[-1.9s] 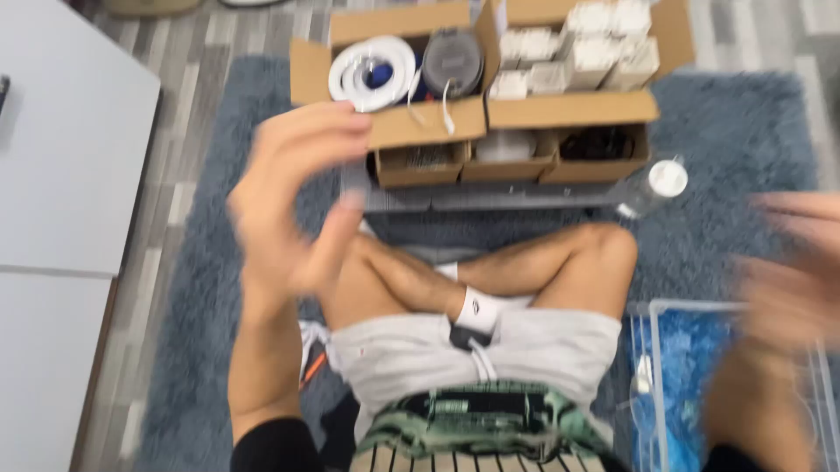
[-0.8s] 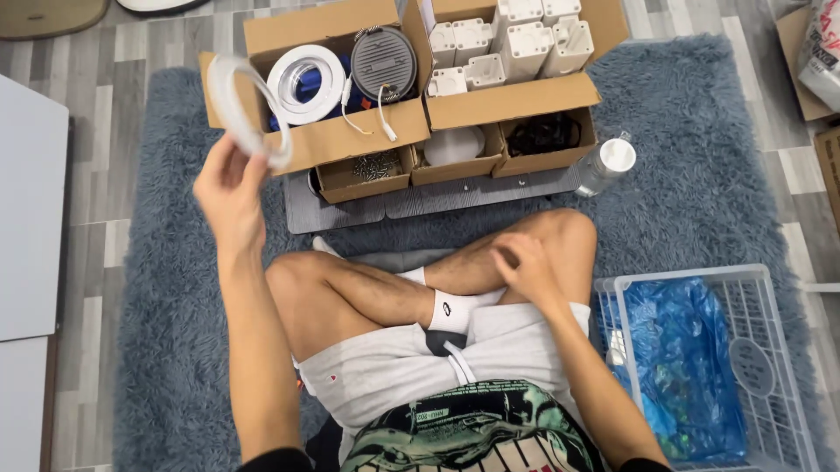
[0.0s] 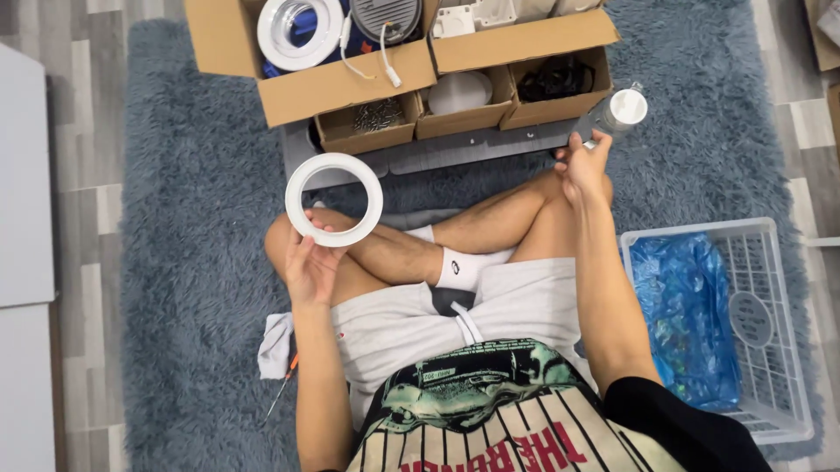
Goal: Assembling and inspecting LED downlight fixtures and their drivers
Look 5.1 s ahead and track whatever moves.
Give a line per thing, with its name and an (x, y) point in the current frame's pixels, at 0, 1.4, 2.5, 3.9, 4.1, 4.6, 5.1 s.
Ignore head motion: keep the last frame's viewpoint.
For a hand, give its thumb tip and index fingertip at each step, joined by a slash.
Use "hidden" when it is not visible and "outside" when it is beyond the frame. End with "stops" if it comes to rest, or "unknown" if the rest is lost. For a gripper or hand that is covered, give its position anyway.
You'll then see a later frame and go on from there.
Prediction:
white downlight trim ring: (333, 199) (336, 207) (404, 96) (469, 91) stops
frosted diffuser disc: (459, 93) (439, 113) (467, 111) (469, 91) stops
left hand: (308, 239)/(306, 212) (311, 246)/(310, 218) (359, 121)/(364, 97) (473, 145)/(432, 98) (470, 146)/(432, 98) (471, 142)/(431, 96) (423, 47)/outside
right hand: (576, 133)/(592, 128) (430, 111)/(449, 109) (472, 119)/(466, 116) (466, 93)/(477, 57) (466, 93)/(477, 61) (467, 98)/(482, 76) (457, 136)/(477, 88)

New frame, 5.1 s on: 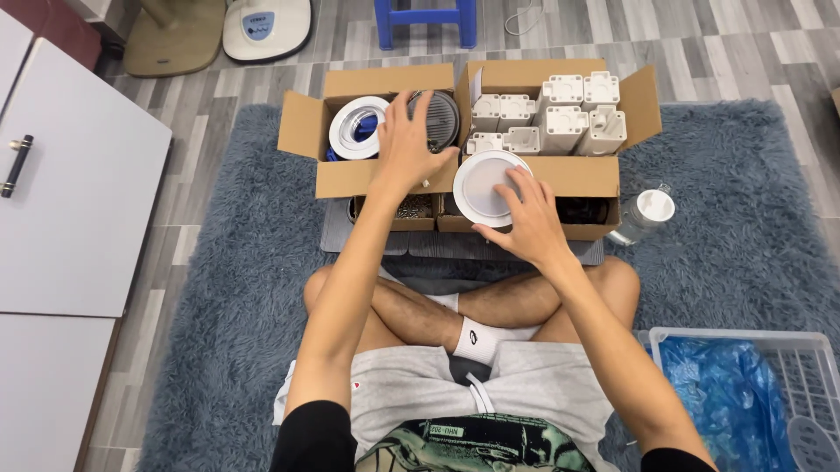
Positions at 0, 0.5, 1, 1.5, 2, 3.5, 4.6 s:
white downlight trim ring: (492, 187) (491, 187) (497, 185) (494, 178) (490, 189) (495, 184) (505, 241)
grey finned LED housing with wire: (432, 119) (427, 118) (423, 123) (493, 191) (499, 172) (495, 179) (488, 244)
left hand: (454, 151)/(429, 92) (441, 147)/(433, 89) (460, 153)/(409, 92) (503, 194)/(484, 157) (487, 179)/(482, 142) (482, 187)/(478, 163) (499, 283)/(504, 203)
right hand: (476, 224)/(496, 187) (477, 225)/(500, 189) (487, 222)/(506, 181) (493, 223)/(526, 184) (518, 180)/(528, 151) (504, 186)/(513, 160) (493, 294)/(535, 199)

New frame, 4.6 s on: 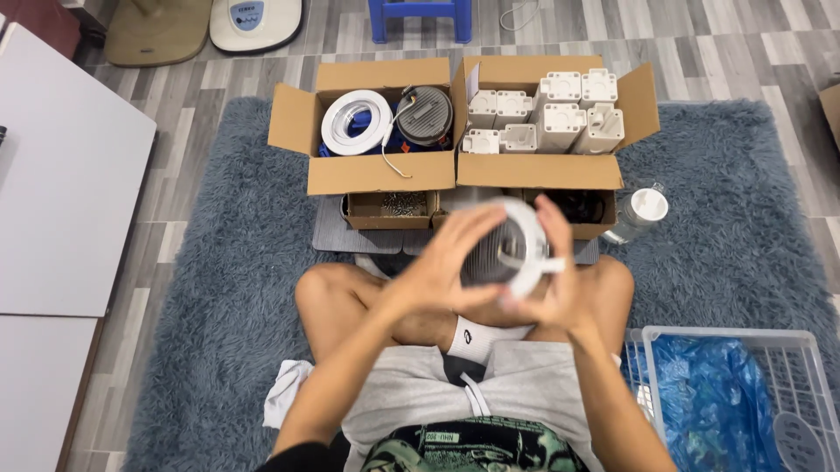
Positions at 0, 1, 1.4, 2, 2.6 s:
white downlight trim ring: (509, 249) (510, 325) (511, 324) (491, 320) (657, 327)
grey finned LED housing with wire: (491, 252) (492, 330) (496, 330) (476, 319) hidden
left hand: (503, 291)/(508, 211) (509, 354)/(495, 287) (515, 350)/(503, 289) (492, 331)/(487, 281) (496, 342)/(503, 319)
right hand: (495, 302)/(539, 207) (525, 356)/(505, 265) (536, 326)/(504, 265) (530, 305)/(480, 291) (666, 346)/(676, 328)

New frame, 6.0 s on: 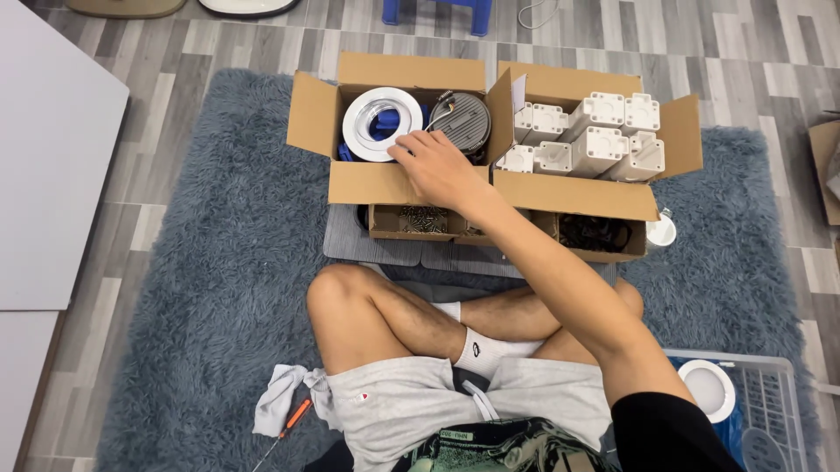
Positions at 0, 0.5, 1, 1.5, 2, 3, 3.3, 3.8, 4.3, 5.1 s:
white downlight trim ring: (382, 123) (392, 122) (444, 136) (556, 185) (560, 192) stops
frosted diffuser disc: (511, 229) (511, 229) (511, 229) (511, 229) (511, 229) (491, 212) (518, 236) (552, 246) (562, 186) (555, 186)
right hand: (408, 163)/(394, 154) (403, 151)/(393, 148) (492, 147)/(486, 120) (593, 187)/(598, 168) (544, 235)/(548, 221) (507, 223)/(501, 212) (544, 240)/(529, 228) (580, 268)/(583, 247) (421, 369)/(422, 342) (414, 367)/(414, 358)

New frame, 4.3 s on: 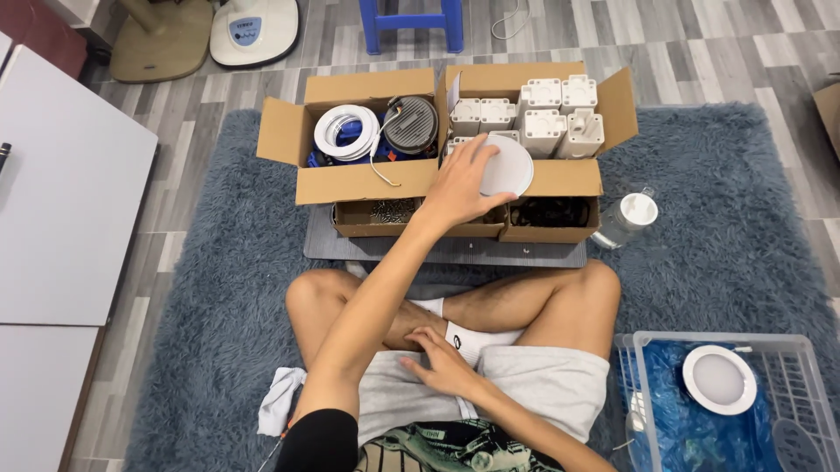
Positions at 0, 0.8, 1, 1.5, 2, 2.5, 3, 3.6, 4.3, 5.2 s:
grey finned LED housing with wire: (409, 123) (409, 123) (409, 123) (409, 123) (409, 123) (409, 123) (409, 123) (413, 129) (428, 176) (512, 179)
left hand: (511, 197)/(494, 149) (511, 194)/(492, 155) (508, 187)/(493, 156) (499, 174)/(488, 151) (497, 174)/(481, 159) (507, 185)/(485, 154) (428, 117)/(411, 93) (420, 162)/(406, 107) (460, 212)/(417, 136) (498, 181)/(495, 146)
right hand: (402, 361)/(407, 339) (398, 362)/(409, 360) (393, 346)/(400, 345) (400, 351)/(405, 348) (453, 349)/(454, 356) (421, 358)/(427, 372) (431, 355)/(431, 361) (439, 357)/(441, 352) (492, 274)/(491, 256) (535, 175)/(540, 156)

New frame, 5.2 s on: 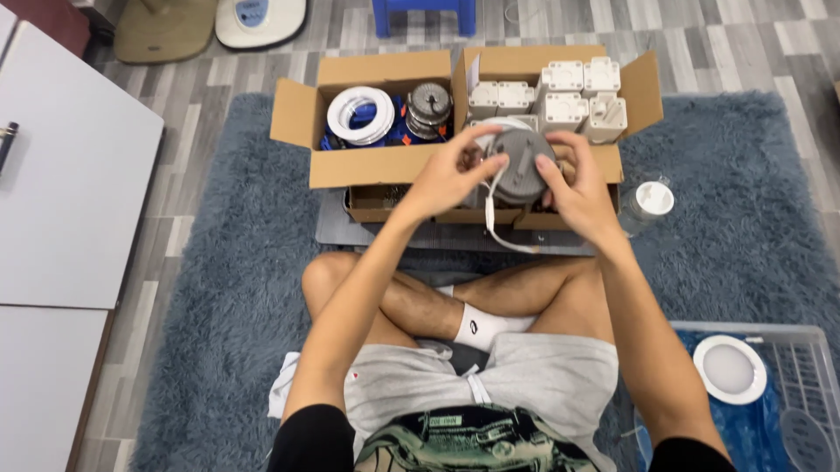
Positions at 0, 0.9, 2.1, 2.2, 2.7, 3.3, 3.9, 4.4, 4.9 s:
white downlight trim ring: (507, 149) (494, 157) (498, 158) (496, 156) (500, 159) (498, 288) (480, 325) (508, 327) (520, 361)
grey finned LED housing with wire: (520, 164) (495, 150) (500, 153) (501, 155) (505, 160) (479, 289) (461, 327) (489, 329) (507, 356)
left hand: (506, 164)/(503, 129) (481, 155)/(470, 137) (496, 170)/(500, 142) (502, 189)/(511, 136) (507, 194)/(517, 131) (495, 324)/(494, 251) (470, 349)/(471, 279) (497, 355)/(487, 285) (515, 364)/(525, 325)
right hand: (543, 160)/(548, 140) (509, 149)/(518, 129) (508, 156)/(515, 134) (508, 156)/(515, 137) (511, 159)/(521, 138) (476, 347)/(505, 236) (476, 371)/(481, 270) (522, 373)/(499, 327) (541, 355)/(522, 333)

